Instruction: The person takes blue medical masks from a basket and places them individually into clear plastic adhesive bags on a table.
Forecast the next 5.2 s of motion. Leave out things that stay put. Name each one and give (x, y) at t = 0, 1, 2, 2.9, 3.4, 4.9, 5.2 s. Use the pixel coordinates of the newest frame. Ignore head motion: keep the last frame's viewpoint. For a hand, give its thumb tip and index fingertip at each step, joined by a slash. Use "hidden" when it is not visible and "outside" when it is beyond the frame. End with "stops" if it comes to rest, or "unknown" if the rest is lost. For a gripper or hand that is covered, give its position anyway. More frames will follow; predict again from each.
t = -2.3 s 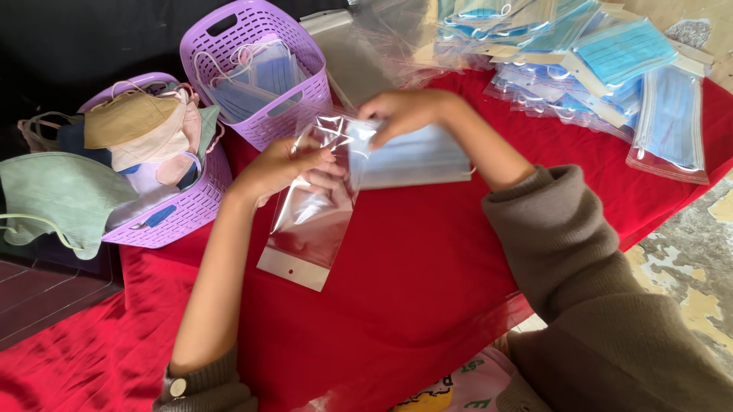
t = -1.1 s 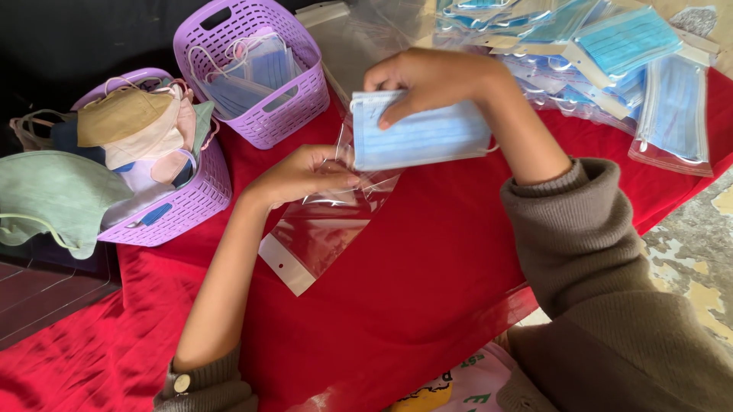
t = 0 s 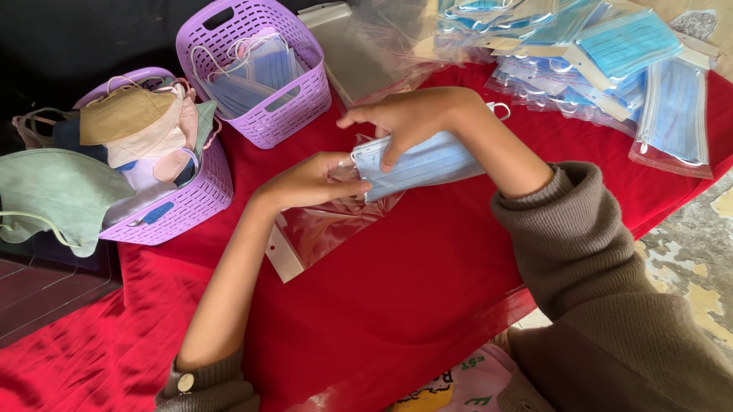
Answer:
blue medical mask: (421, 158) (388, 156) (350, 124) (332, 132) (333, 150) (376, 181) (404, 188)
clear plastic bag with white header: (326, 217) (324, 207) (321, 179) (327, 155) (331, 159) (371, 185) (399, 190)
left hand: (367, 187)/(375, 173) (352, 165)/(343, 172) (325, 128)/(296, 146) (316, 102)/(330, 84) (309, 95)/(326, 74) (355, 211)/(338, 154) (352, 207)/(335, 156)
right hand: (384, 169)/(343, 130) (362, 144)/(323, 111) (365, 81)/(357, 64) (328, 88)/(336, 69) (315, 77)/(327, 85) (371, 139)/(368, 135) (417, 156)/(414, 150)

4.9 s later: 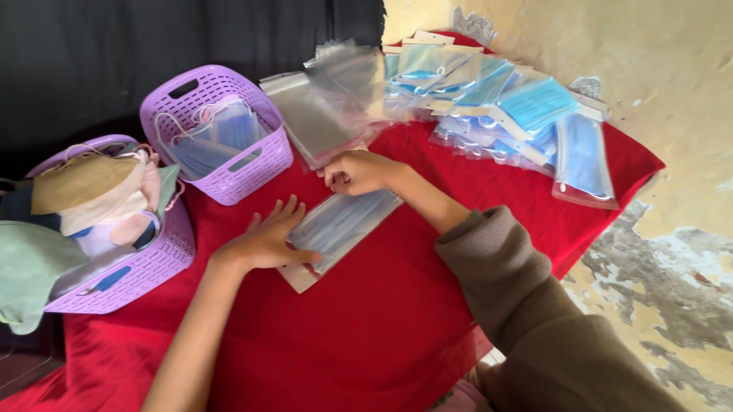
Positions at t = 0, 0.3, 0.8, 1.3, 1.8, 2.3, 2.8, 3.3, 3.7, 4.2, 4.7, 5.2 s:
blue medical mask: (341, 225) (367, 230) (424, 59) (470, 74) (456, 75) stops
clear plastic bag with white header: (337, 230) (363, 233) (424, 59) (472, 72) (456, 73) stops
blue medical mask: hidden hidden hidden hidden hidden hidden hidden (226, 123) (213, 136) (296, 218) (372, 238) (374, 247)
clear plastic bag with white header: hidden hidden hidden hidden hidden hidden hidden hidden (316, 119) (319, 115) (320, 115) (331, 142)
left hand: (322, 256)/(304, 203) (319, 253)/(300, 205) (313, 208)/(303, 205) (310, 209)/(305, 199) (317, 210)/(305, 204) (303, 202)/(295, 194) (219, 124)/(234, 118) (227, 155)/(245, 150) (198, 114)/(203, 105) (319, 182)/(320, 190) (373, 267)/(384, 271) (321, 165)/(290, 123)
right hand: (333, 187)/(331, 183) (377, 200)/(374, 195) (444, 91)/(445, 82) (478, 78)/(481, 76) (466, 81)/(468, 78) (401, 170)/(408, 176) (406, 165)/(408, 177) (406, 170)/(410, 181) (382, 156)/(379, 161) (349, 152)/(346, 152) (357, 131)/(353, 128) (349, 113)/(344, 124)

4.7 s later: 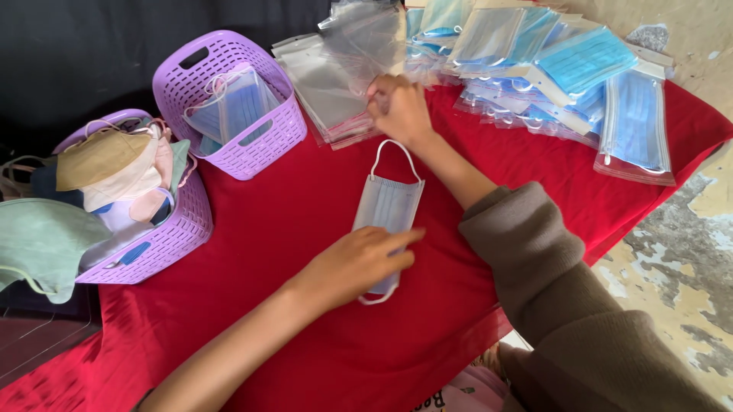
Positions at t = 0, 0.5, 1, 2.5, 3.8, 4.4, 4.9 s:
blue medical mask: (384, 227) (384, 238) (384, 238) (419, 222) (381, 232) (395, 171) (397, 173)
clear plastic bag with white header: (332, 92) (335, 127) (324, 240) (283, 256) (281, 250) (281, 250) (293, 243)
left hand: (385, 255)/(397, 260) (328, 150)/(295, 104) (311, 196)/(318, 210) (338, 250)/(308, 231) (332, 254)/(347, 265) (313, 206)/(303, 178) (327, 201)/(321, 205)
right hand: (374, 108)/(369, 103) (358, 91)/(352, 104) (343, 165)/(309, 138) (387, 234)/(385, 231) (344, 246)/(318, 229) (356, 166)/(350, 150) (355, 170)/(347, 152)

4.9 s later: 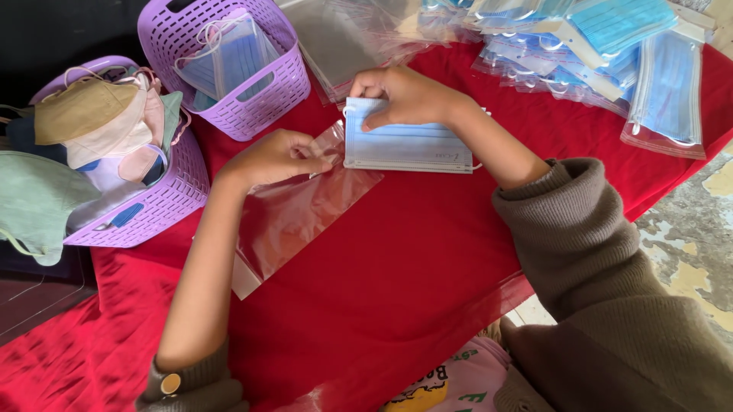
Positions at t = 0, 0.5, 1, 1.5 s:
blue medical mask: (408, 138) (404, 156) (404, 166) (399, 163)
left hand: (330, 167)/(324, 172) (335, 162)/(338, 158) (333, 164)/(340, 149) (338, 153)/(335, 161)
right hand: (363, 133)/(354, 113) (357, 151)/(347, 125) (356, 167)/(345, 134) (361, 142)/(343, 113)

